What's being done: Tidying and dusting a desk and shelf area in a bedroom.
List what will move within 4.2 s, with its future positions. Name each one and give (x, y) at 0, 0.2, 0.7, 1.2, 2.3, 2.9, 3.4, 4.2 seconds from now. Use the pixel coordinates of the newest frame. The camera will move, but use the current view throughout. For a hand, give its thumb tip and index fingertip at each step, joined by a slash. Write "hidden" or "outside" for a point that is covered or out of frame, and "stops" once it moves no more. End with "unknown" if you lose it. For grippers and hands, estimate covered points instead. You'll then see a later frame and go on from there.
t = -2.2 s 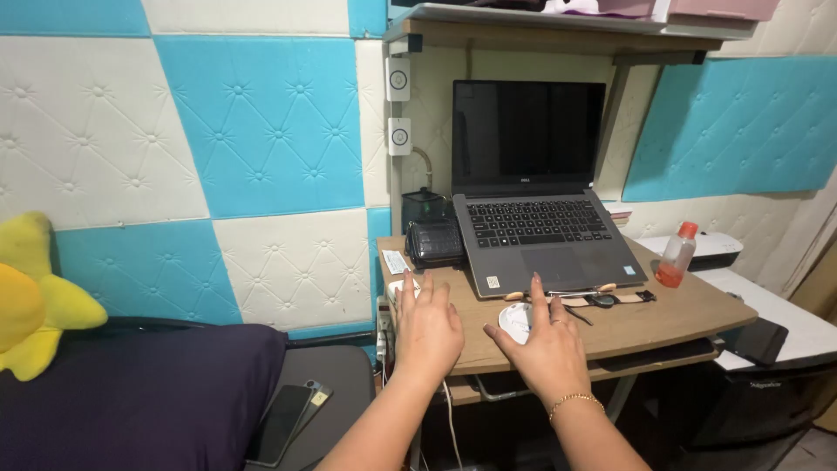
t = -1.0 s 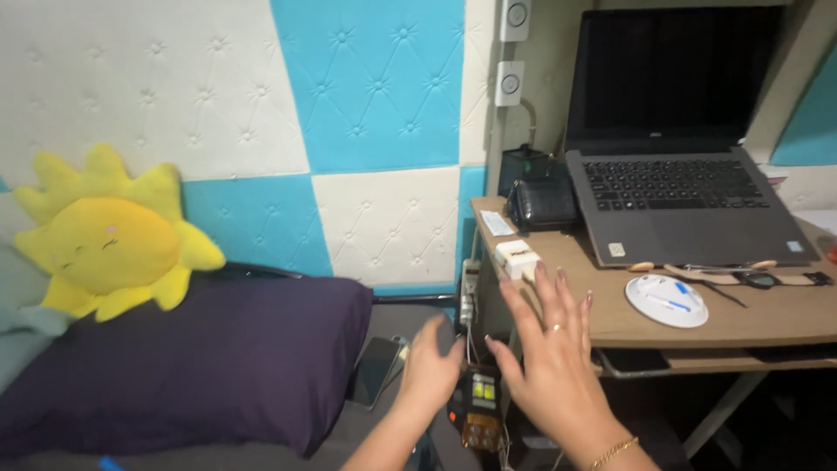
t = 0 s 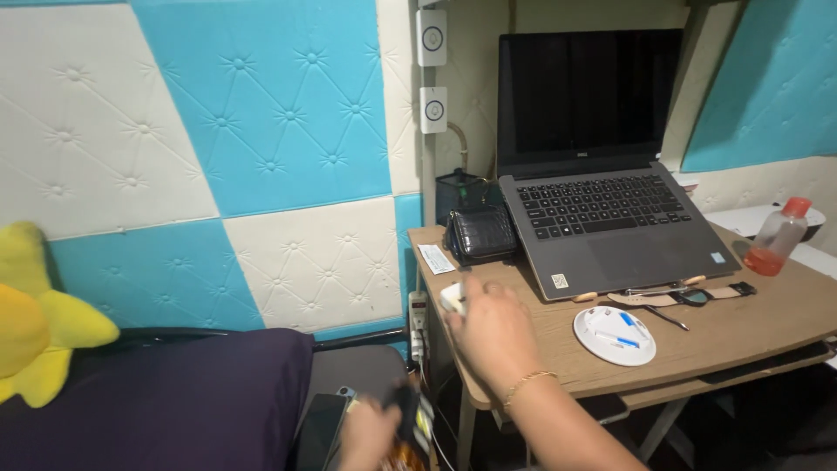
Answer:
black and orange flashlight: (412, 429) (391, 329) (508, 315) (557, 441) stops
white charger with cable: (455, 297) (499, 282) (578, 321) (587, 385) (618, 416) outside (622, 351) (735, 352)
left hand: (395, 409)/(378, 411) (373, 315)/(362, 316) (470, 261)/(465, 250) (596, 315)/(568, 263) (586, 296)/(620, 296) (642, 366)/(653, 406) (628, 244)/(650, 253) (706, 239)/(739, 237)
right hand: (450, 316)/(469, 284) (488, 294)/(518, 256) (548, 342)/(607, 274) (572, 430)/(596, 285) (619, 412)/(589, 387) (688, 355)/(683, 340) (595, 430)/(607, 435) (656, 400)/(624, 384)

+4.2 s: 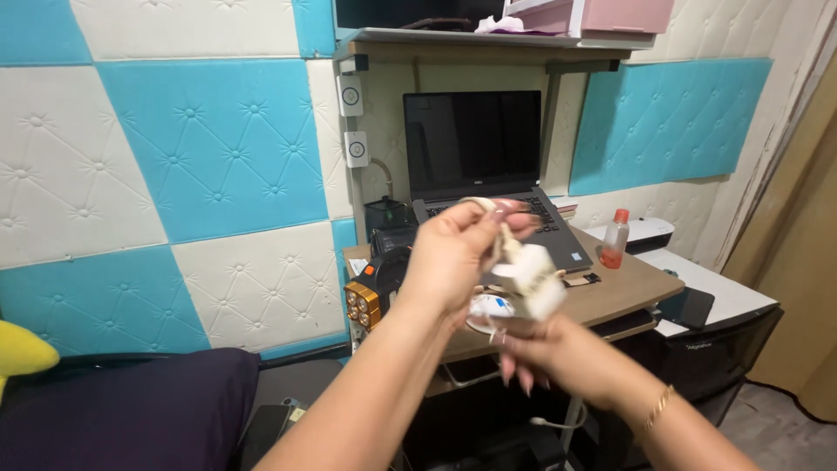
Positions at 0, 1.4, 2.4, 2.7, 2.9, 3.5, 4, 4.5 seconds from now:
white charger with cable: (528, 280) (453, 402) (481, 364) (494, 366) (479, 366) (475, 347) (476, 339) (412, 339)
left hand: (502, 214)/(520, 212) (490, 303)/(510, 352) (495, 264)/(498, 298) (513, 279)/(508, 315) (507, 275)/(500, 316) (484, 279)/(478, 295) (464, 242)/(481, 270) (409, 248)/(423, 277)
right hand: (505, 328)/(491, 326) (528, 311)/(533, 297) (547, 265)/(534, 262) (556, 265)/(547, 240) (554, 267)/(534, 243) (510, 314)/(524, 229) (527, 274)/(527, 268) (465, 292)/(442, 289)

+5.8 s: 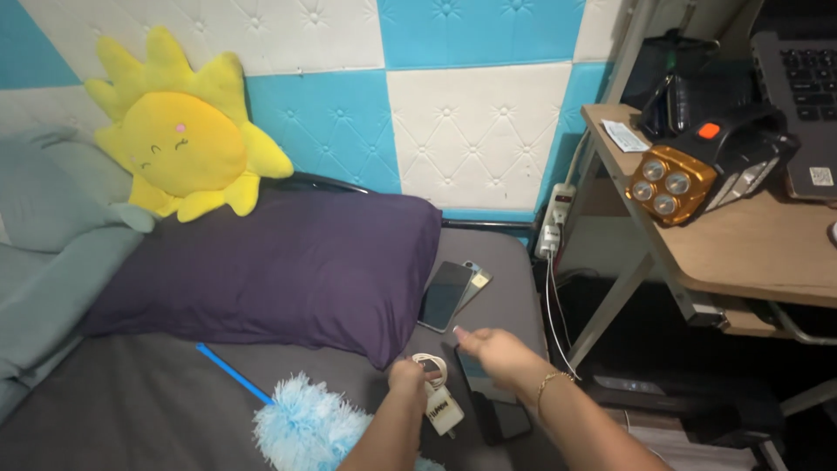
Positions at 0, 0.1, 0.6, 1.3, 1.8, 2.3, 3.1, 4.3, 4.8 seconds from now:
white charger with cable: (441, 403) (438, 400) (754, 439) stops
left hand: (412, 343)/(420, 360) (415, 339)/(413, 359) (492, 292)/(460, 284) outside outside outside unknown
right hand: (459, 330)/(460, 347) (456, 345)/(460, 363) (494, 315)/(493, 313) outside outside outside unknown

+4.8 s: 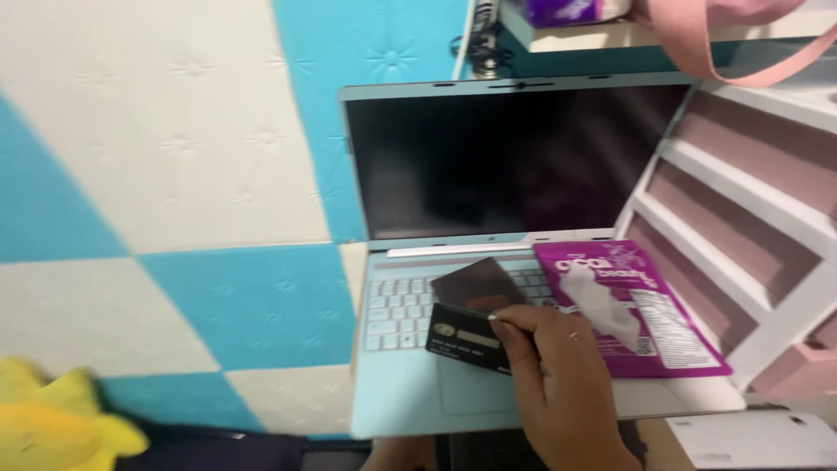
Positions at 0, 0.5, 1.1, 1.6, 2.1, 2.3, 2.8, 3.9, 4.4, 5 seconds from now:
black bank card: (468, 339) (475, 340) (606, 425) outside outside outside hidden outside outside outside
left hand: (454, 442)/(449, 376) outside/(423, 438) (378, 467)/(362, 460) outside outside outside outside outside outside outside
right hand: (503, 331)/(504, 315) (514, 330)/(518, 316) (625, 384)/(624, 378) outside outside outside outside outside outside outside

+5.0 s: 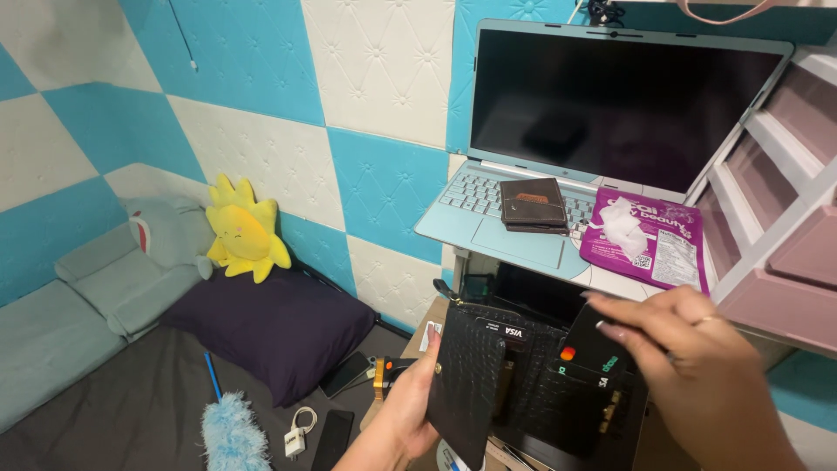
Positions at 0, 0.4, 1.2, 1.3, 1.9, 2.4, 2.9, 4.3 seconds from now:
black crocodile-pattern wallet: (534, 386) (535, 390) (524, 382) (522, 368) (510, 351) (497, 312) (532, 308) (345, 364)
left hand: (434, 333)/(476, 349) (440, 336)/(475, 347) (430, 323)/(479, 340) (425, 312)/(476, 326) (441, 323)/(480, 322) (515, 324)/(498, 306) (551, 346)/(518, 295) (345, 379)/(321, 335)
right hand: (612, 334)/(606, 299) (619, 335)/(617, 308) (598, 358)/(598, 338) (589, 363)/(586, 328) (553, 362)/(555, 328) (523, 363)/(558, 307) (566, 372)/(580, 322) (384, 343)/(378, 356)

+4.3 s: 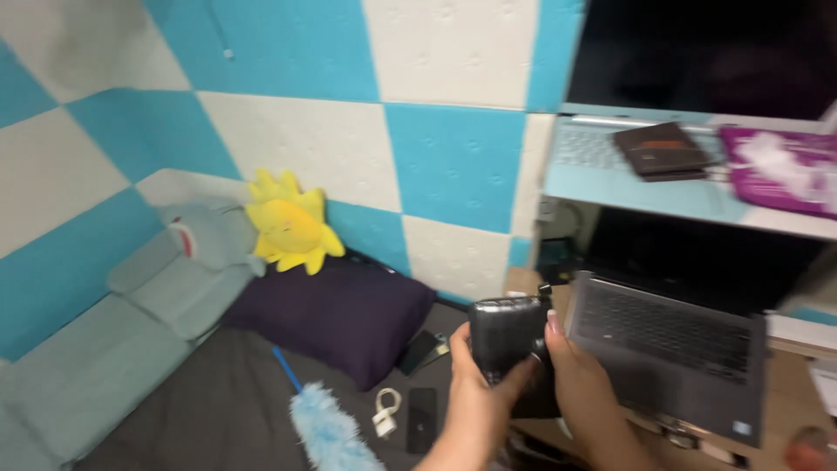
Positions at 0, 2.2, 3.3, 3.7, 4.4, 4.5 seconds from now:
black crocodile-pattern wallet: (513, 351) outside outside outside outside outside
left hand: (533, 366)/(481, 323) (593, 442)/(598, 437) outside outside outside outside
right hand: (552, 324)/(531, 339) outside outside outside outside outside

